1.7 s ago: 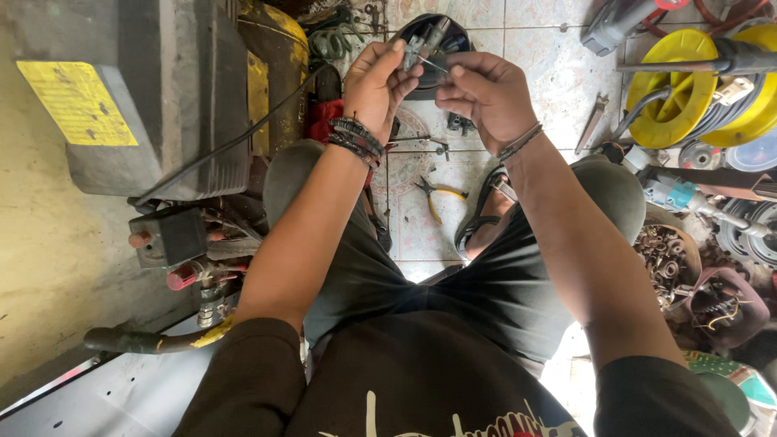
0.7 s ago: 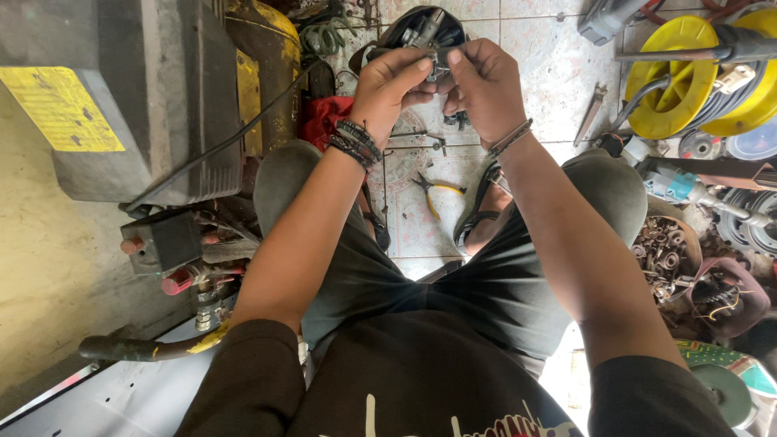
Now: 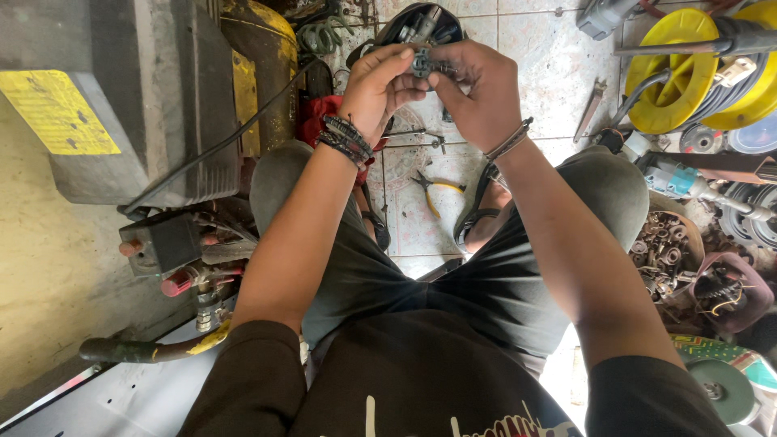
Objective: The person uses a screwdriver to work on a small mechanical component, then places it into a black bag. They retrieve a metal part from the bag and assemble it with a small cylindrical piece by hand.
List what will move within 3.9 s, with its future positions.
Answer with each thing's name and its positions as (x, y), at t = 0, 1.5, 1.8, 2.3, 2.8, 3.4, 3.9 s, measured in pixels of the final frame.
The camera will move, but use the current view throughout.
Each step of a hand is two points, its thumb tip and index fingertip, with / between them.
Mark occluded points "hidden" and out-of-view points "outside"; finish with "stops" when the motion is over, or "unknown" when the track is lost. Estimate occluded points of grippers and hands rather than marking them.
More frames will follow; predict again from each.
small round cap with spring: (422, 63) (421, 61) (421, 61) (418, 51) (415, 60) (419, 59) (433, 75)
cylindrical throttle slide with needle: (442, 68) (441, 68) (439, 69) (417, 65) (416, 77) (414, 77) hidden
left hand: (413, 63)/(424, 58) (413, 61)/(427, 53) (415, 62)/(429, 53) (413, 55)/(427, 39) (412, 62)/(432, 54) (415, 59)/(432, 55) (437, 81)/(449, 78)
right hand: (431, 77)/(429, 68) (425, 75)/(428, 60) (426, 76)/(429, 67) (442, 64)/(432, 63) (426, 95)/(427, 76) (449, 76)/(439, 64) (448, 67)/(447, 66)

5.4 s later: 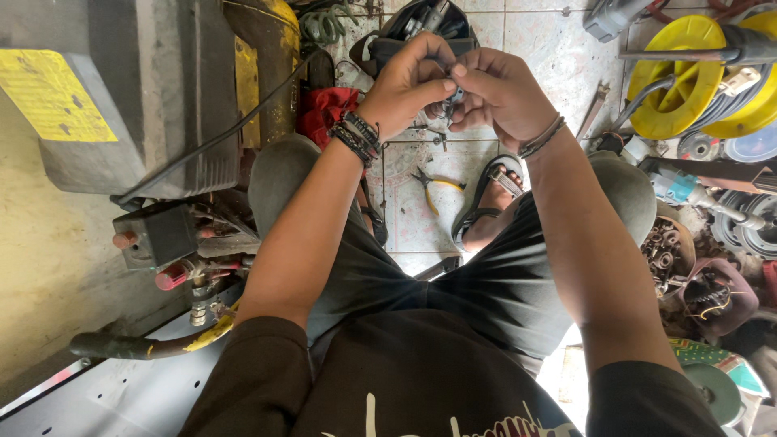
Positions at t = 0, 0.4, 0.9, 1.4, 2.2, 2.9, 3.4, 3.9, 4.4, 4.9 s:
small round cap with spring: (455, 92) (457, 89) (460, 82) (478, 57) (461, 66) (469, 65) (466, 68) (456, 75) (454, 71) (452, 66)
cylindrical throttle slide with needle: (447, 109) (439, 107) (442, 98) (451, 91) (440, 88) (448, 86) (453, 85) (437, 97) (441, 87) (433, 85)
left hand: (456, 90)/(452, 77) (458, 90)/(450, 78) (455, 85)/(447, 73) (452, 93)/(448, 79) (448, 75)/(447, 75) (450, 84)/(458, 72) (450, 89)/(458, 70) (449, 83)/(442, 82) (446, 78)/(441, 72) (440, 73)/(439, 67)
right hand: (452, 77)/(459, 88) (455, 75)/(461, 81) (458, 69)/(466, 71) (489, 46)/(490, 49) (465, 54)/(472, 62) (477, 51)/(482, 63) (472, 54)/(480, 67) (458, 62)/(465, 74) (460, 60)/(467, 73) (466, 69)/(465, 64)

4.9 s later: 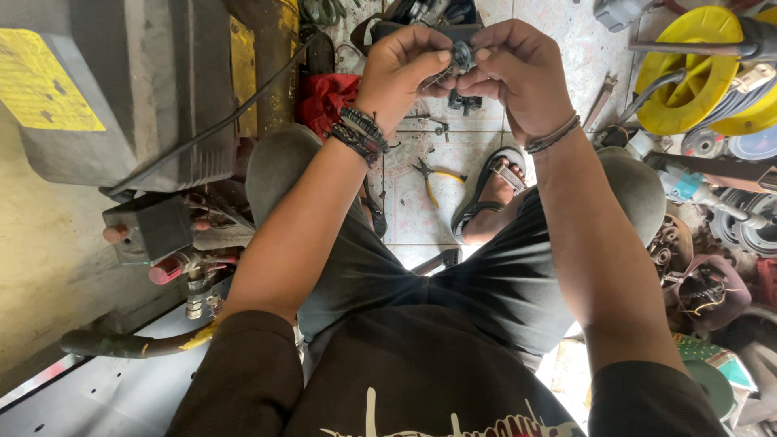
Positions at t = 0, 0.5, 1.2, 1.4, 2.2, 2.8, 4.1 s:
small round cap with spring: (463, 56) (463, 51) (460, 51) (461, 49) (466, 45) (467, 37) (472, 33)
cylindrical throttle slide with needle: (442, 75) (445, 72) hidden hidden hidden (440, 49) (443, 53)
left hand: (450, 62)/(449, 55) (452, 59)/(449, 55) (460, 72)/(450, 72) (458, 68)/(450, 74) (461, 56)/(448, 66) (462, 57)/(459, 42) (469, 54)/(467, 32)
right hand: (477, 59)/(477, 53) (477, 53)/(466, 55) (474, 58)/(468, 49) (475, 51)/(469, 51) (481, 50)/(470, 52) (484, 53)/(463, 43) (489, 49)/(472, 39)

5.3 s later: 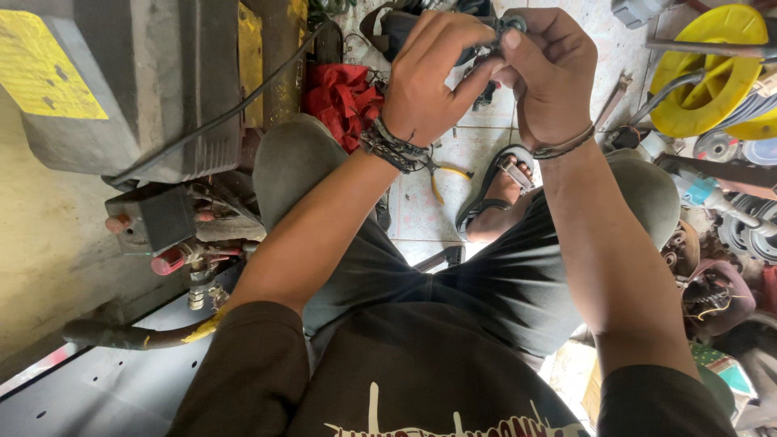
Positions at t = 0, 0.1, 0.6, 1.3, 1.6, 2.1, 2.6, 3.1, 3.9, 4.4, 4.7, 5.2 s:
grey metal carburetor body: (483, 95) (483, 95) (483, 95) (483, 95) (434, 114) (432, 125) (489, 99) (519, 178) (557, 226) (510, 185) (525, 171) (527, 159)
small round cap with spring: (512, 25) (522, 19) (593, 3) (613, 108) (607, 126) (605, 96) (570, 36) (522, 83) hidden hidden hidden hidden
cylindrical throttle slide with needle: (481, 51) (500, 42) (566, 10) (568, 120) (560, 141) (574, 114) hidden hidden hidden hidden hidden hidden
left hand: (500, 62)/(495, 44) (504, 65)/(498, 33) (477, 91)/(456, 82) (430, 133)/(454, 108) (433, 116)/(448, 115) (419, 122)/(433, 111) (458, 120)/(454, 74) (474, 143)/(446, 95) (489, 146)/(506, 80) (472, 164)/(484, 98) (478, 150)/(490, 90) (484, 140)/(494, 80)
right hand: (510, 41)/(509, 36) (516, 33)/(523, 40) (591, 18)/(615, 22) (603, 129)/(613, 102) (596, 150)/(610, 125) (596, 116)/(608, 99) (568, 44)/(574, 46) (530, 84)/(527, 97) (517, 66)/(508, 66) (474, 95)/(454, 95) (492, 96)/(476, 103) (513, 88)/(506, 97)

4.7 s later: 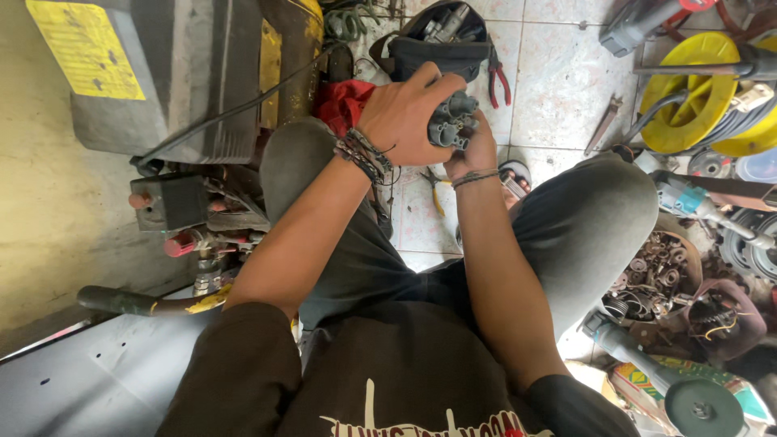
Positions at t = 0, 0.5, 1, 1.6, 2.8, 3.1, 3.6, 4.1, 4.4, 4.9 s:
grey metal carburetor body: (452, 120) (454, 113) (444, 78) (425, 89) hidden hidden (439, 73) stops
small round cap with spring: hidden hidden (519, 75) outside outside outside (573, 1) (527, 29) (513, 33) (510, 32)
cylindrical throttle slide with needle: hidden hidden (493, 111) (497, 67) (508, 57) (529, 56) (509, 65) (474, 36) (468, 42) (458, 43)
left hand: (454, 150)/(461, 95) (458, 140)/(463, 85) (462, 109)/(453, 53) (438, 109)/(419, 81) (468, 72)/(452, 62) (499, 13)/(515, 39) (528, 82)/(530, 49) (452, 43)/(473, 25) (455, 44)/(471, 27) (463, 51)/(473, 37)
right hand: (472, 109)/(458, 116) (488, 100)/(484, 110) (523, 79)/(516, 92) outside/(520, 20) outside outside (564, 8)/(569, 22) (519, 41)/(522, 47) (504, 45)/(511, 47) (500, 45)/(514, 38)

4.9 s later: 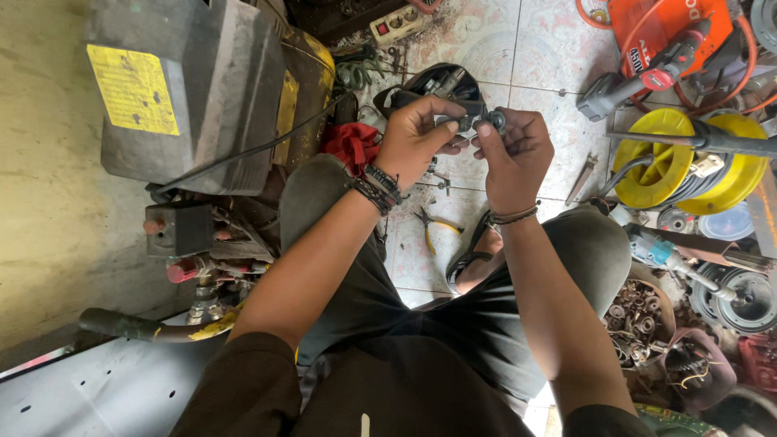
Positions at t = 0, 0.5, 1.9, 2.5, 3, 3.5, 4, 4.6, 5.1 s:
small round cap with spring: (495, 120) (484, 119) (500, 113) (502, 119) (494, 126) (497, 118) (498, 115) (485, 120) (477, 122)
cylindrical throttle slide with needle: (450, 123) (444, 128) (459, 126) (447, 128) (443, 127) (441, 124) (442, 123) (433, 124) (431, 124)
right hand: (487, 131)/(498, 125) (479, 132)/(485, 125) (499, 131)/(513, 116) (500, 136)/(515, 119) (497, 138)/(504, 124) (494, 135)/(509, 122) (497, 134)/(508, 119) (490, 134)/(494, 122) (479, 137)/(482, 126)

